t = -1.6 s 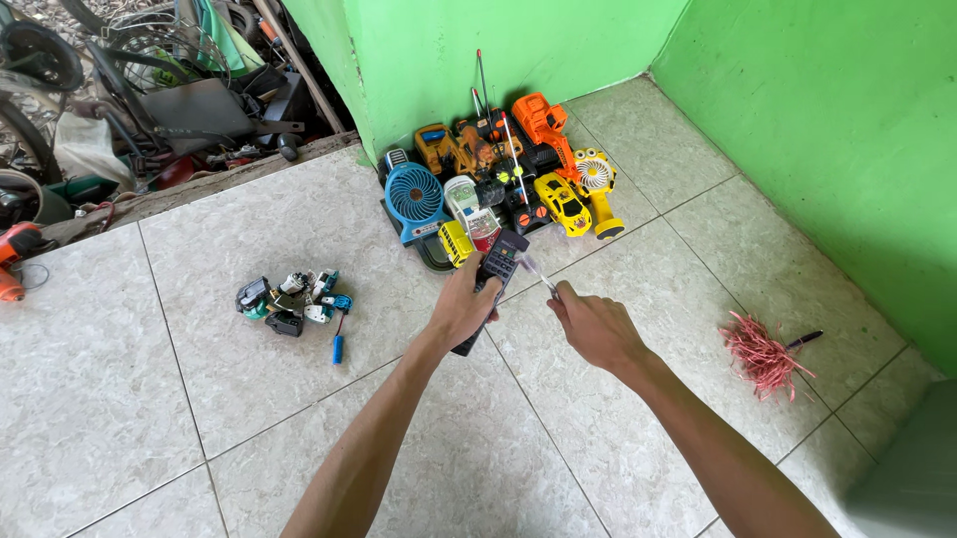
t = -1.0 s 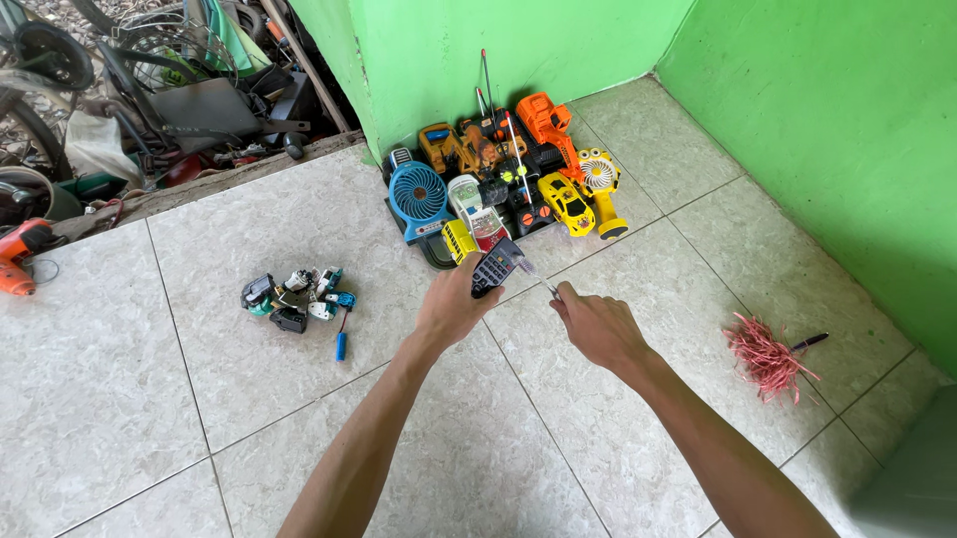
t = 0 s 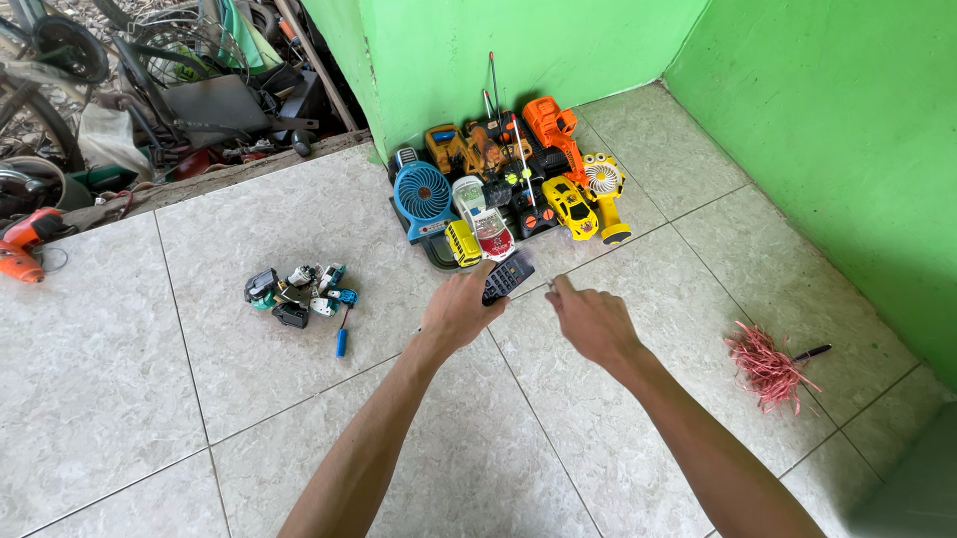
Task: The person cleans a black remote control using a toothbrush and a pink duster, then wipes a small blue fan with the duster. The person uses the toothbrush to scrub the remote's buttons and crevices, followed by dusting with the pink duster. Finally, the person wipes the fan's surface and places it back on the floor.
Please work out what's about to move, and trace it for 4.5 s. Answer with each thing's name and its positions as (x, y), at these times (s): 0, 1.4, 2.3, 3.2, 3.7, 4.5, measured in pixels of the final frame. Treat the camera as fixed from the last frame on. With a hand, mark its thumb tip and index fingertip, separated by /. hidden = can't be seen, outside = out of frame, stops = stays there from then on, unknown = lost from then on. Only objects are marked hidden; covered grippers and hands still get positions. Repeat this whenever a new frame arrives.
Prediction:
black remote control: (495, 287) (491, 305) (468, 312) (480, 300) (515, 305) (505, 278)
purple and white toothbrush: (553, 288) (537, 294) (516, 307) (521, 298) (560, 300) (528, 289)
left hand: (506, 303)/(492, 271) (504, 262)/(502, 259) (467, 259)/(489, 286) (475, 256)/(490, 290) (514, 265)/(524, 299) (499, 252)/(499, 241)
right hand: (551, 295)/(562, 298) (534, 305)/(541, 312) (509, 312)/(514, 321) (512, 299)/(512, 311) (553, 311)/(563, 319) (522, 287)/(530, 305)

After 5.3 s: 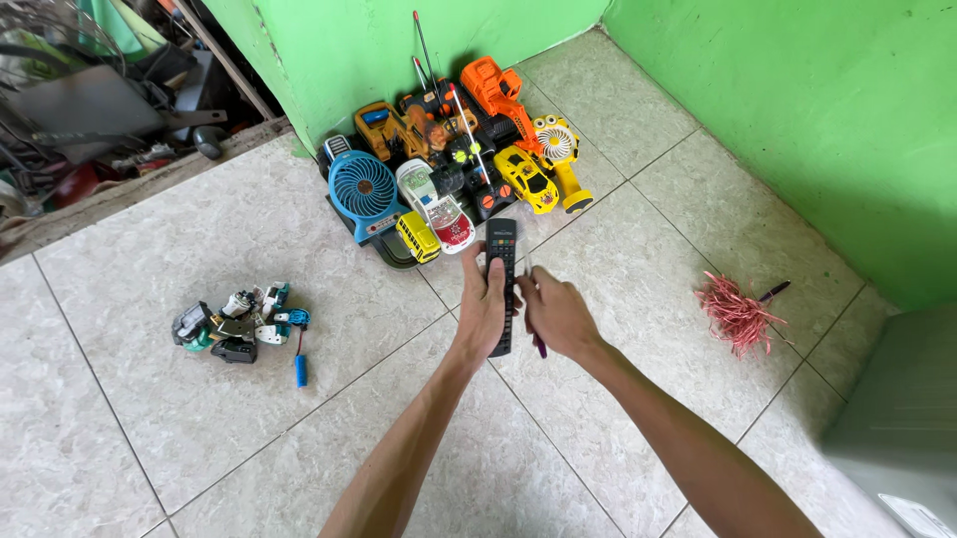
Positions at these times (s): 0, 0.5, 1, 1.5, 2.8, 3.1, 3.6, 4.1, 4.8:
black remote control: (501, 287) (516, 281) (558, 289) (571, 283) (581, 293) (566, 287) (563, 290) (571, 295) (576, 306)
purple and white toothbrush: (531, 287) (552, 321) (576, 313) (596, 291) (609, 286) (585, 336) (619, 307) (630, 289) (619, 289)
left hand: (497, 262)/(490, 246) (508, 252)/(502, 234) (552, 258)/(542, 241) (565, 260)/(560, 247) (574, 261)/(575, 256) (549, 252)/(555, 246) (553, 251)/(556, 247) (566, 254)/(568, 252) (575, 265)/(574, 268)
right hand: (522, 278)/(527, 298) (544, 326)/(555, 337) (569, 304)/(572, 317) (591, 285)/(590, 304) (605, 283)/(605, 302) (582, 337)/(588, 343) (619, 315)/(627, 314) (631, 295)/(635, 293) (619, 297)/(624, 296)

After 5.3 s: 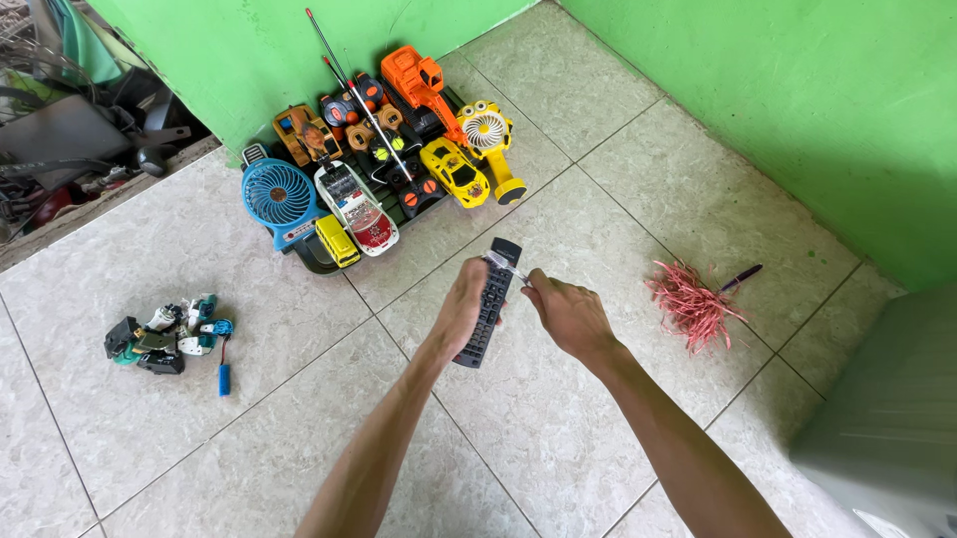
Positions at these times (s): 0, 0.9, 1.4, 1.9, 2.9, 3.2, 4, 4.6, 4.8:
black remote control: (489, 302) (510, 309) (582, 298) (605, 280) (589, 259) (575, 252) (539, 258) (537, 271) (541, 273)
purple and white toothbrush: (531, 284) (573, 299) (627, 288) (667, 276) (641, 244) (635, 245) (610, 241) (639, 228) (662, 223)
left hand: (479, 266)/(493, 270) (523, 312)/(506, 282) (600, 281)/(594, 270) (625, 282)/(612, 241) (587, 224)/(596, 217) (577, 214)/(585, 211) (550, 223)/(554, 218) (537, 213)/(554, 248) (548, 220)/(558, 245)
right hand: (528, 291)/(538, 289) (578, 309)/(576, 300) (629, 295)/(630, 291) (672, 291)/(664, 295) (642, 255)/(652, 252) (636, 250)/(644, 246) (623, 251)/(613, 237) (680, 271)/(638, 217) (693, 266)/(649, 215)

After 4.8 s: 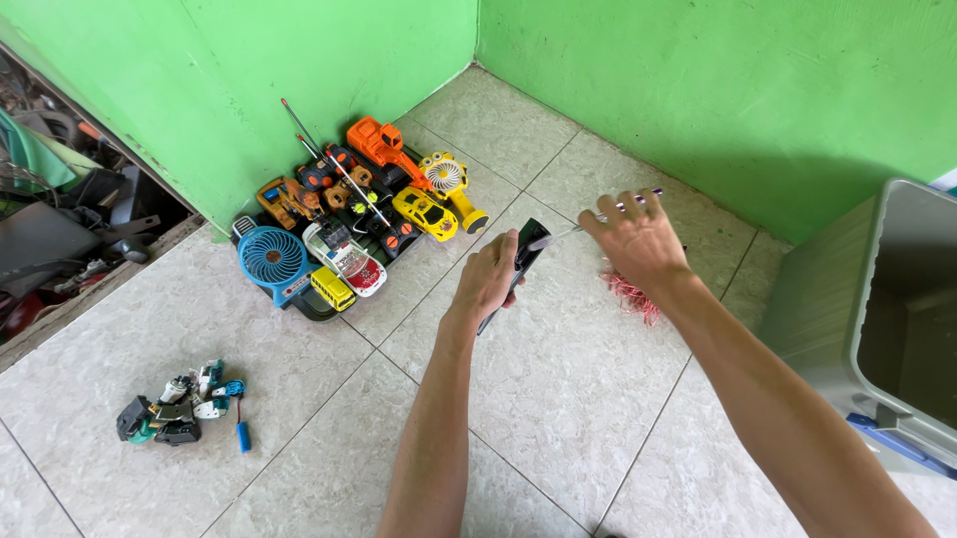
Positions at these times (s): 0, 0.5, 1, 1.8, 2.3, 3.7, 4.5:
black remote control: (513, 273) (509, 263) (515, 270) (491, 261) (493, 262) (517, 276) (506, 281)
purple and white toothbrush: (595, 220) (598, 225) (585, 245) (533, 280) (536, 280) (577, 264) (576, 268)
left hand: (511, 229)/(521, 251) (524, 256)/(515, 248) (531, 272)/(519, 254) (508, 259)/(491, 232) (510, 266)/(494, 238) (533, 284)/(515, 261) (519, 299)/(507, 268)
right hand: (625, 247)/(584, 216) (624, 241)/(593, 217) (616, 266)/(576, 239) (532, 288)/(536, 301) (537, 281)/(535, 296) (578, 271)/(585, 275) (595, 276)/(574, 262)

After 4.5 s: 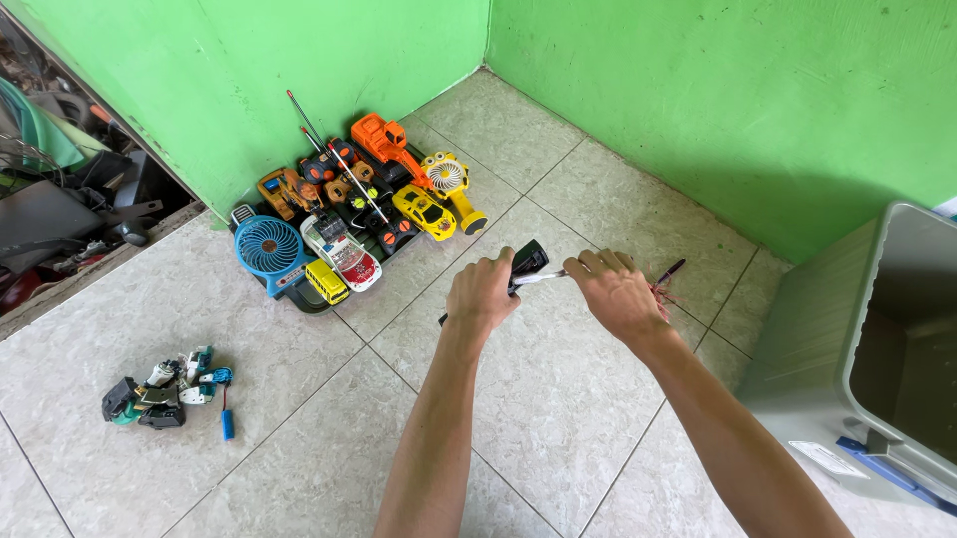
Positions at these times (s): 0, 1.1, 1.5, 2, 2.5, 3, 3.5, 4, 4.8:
black remote control: (501, 281) (498, 281) (494, 283) (481, 284) (487, 268) (502, 250) (498, 248) (498, 243) (493, 270)
purple and white toothbrush: (571, 272) (578, 276) (579, 273) (571, 266) (569, 266) (550, 277) (543, 284) (527, 293) (579, 269)
left hand: (513, 300)/(503, 268) (509, 300)/(496, 272) (502, 299)/(492, 277) (491, 300)/(481, 272) (486, 276)/(482, 258) (511, 268)/(497, 248) (501, 261)/(488, 241) (502, 263)/(487, 241) (496, 294)/(481, 265)
right hand: (590, 281)/(570, 266) (583, 285)/(583, 284) (586, 281)/(581, 273) (577, 274)/(566, 264) (575, 274)/(573, 265) (551, 285)/(551, 298) (539, 287)/(539, 301) (517, 293)/(515, 309) (574, 275)/(579, 273)

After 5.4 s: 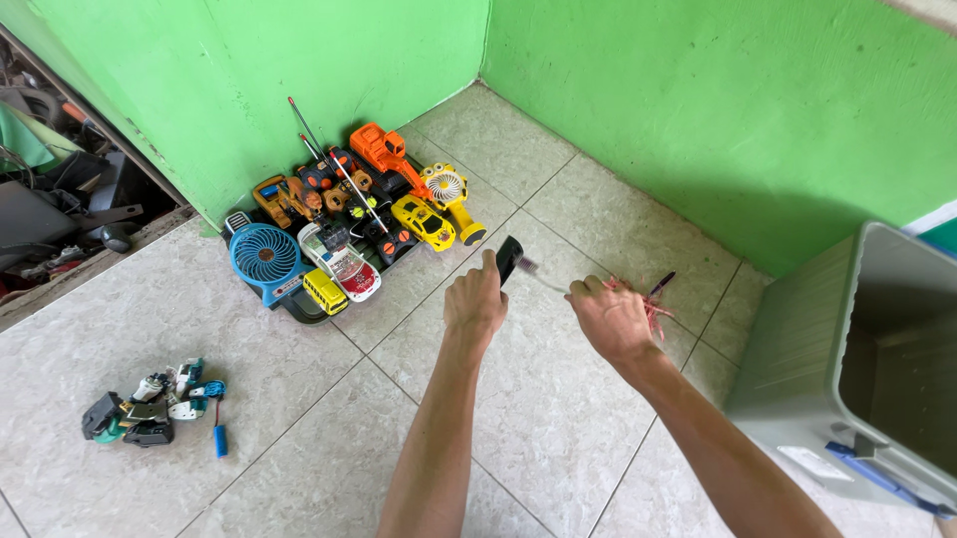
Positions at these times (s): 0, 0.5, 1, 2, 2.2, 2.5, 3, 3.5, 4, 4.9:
black remote control: (498, 272) (501, 299) (507, 295) (513, 286) (517, 283) (522, 288) (523, 292) (527, 292) (533, 294) (506, 266)
purple and white toothbrush: (573, 296) (573, 286) (565, 291) (581, 290) (584, 287) (577, 282) (588, 278) (583, 276) (584, 283) (551, 295)
left hand: (500, 297)/(486, 268) (515, 308)/(502, 289) (515, 309)/(504, 287) (518, 309)/(506, 285) (521, 308)/(508, 280) (530, 312)/(515, 284) (530, 315)/(513, 290) (535, 314)/(519, 289) (540, 316)/(523, 290) (482, 233)/(502, 243)
right hand: (575, 302)/(585, 301) (567, 291)/(580, 292) (561, 299)/(571, 301) (577, 296)/(587, 300) (584, 296)/(592, 310) (572, 287)/(582, 287) (588, 284)/(593, 284) (588, 278)/(584, 276) (585, 288)/(583, 284) (547, 302)/(555, 298)

